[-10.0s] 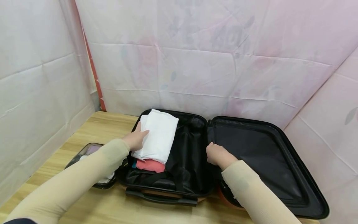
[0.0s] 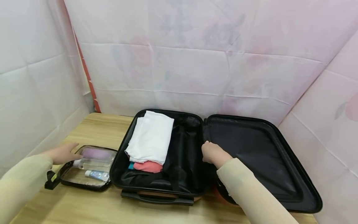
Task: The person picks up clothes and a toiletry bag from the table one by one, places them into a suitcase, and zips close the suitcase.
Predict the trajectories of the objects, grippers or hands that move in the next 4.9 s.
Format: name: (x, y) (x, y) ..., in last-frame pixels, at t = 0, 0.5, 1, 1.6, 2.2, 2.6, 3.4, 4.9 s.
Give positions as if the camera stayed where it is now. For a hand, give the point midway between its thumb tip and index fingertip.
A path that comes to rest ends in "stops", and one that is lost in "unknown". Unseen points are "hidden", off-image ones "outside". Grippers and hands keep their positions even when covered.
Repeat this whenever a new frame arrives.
clear toiletry bag with black trim: (91, 167) (91, 167) (89, 167) (91, 161) (93, 152) (94, 152) (96, 145) (91, 126)
left hand: (82, 152) (71, 158) (72, 161) (76, 159) (79, 148) (80, 144) (86, 133) (79, 112)

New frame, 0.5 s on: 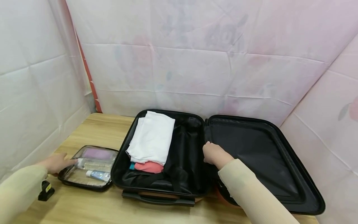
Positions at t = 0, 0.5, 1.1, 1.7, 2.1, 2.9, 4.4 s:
clear toiletry bag with black trim: (91, 167) (90, 167) (92, 161) (94, 152) (95, 152) (97, 145) (93, 126)
left hand: (72, 158) (73, 161) (77, 159) (81, 148) (82, 144) (87, 133) (81, 112)

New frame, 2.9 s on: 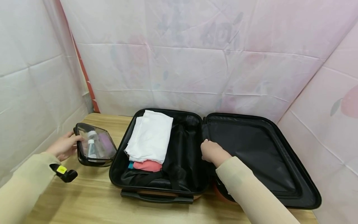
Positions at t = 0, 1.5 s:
clear toiletry bag with black trim: (96, 145) (90, 126)
left hand: (86, 133) (78, 112)

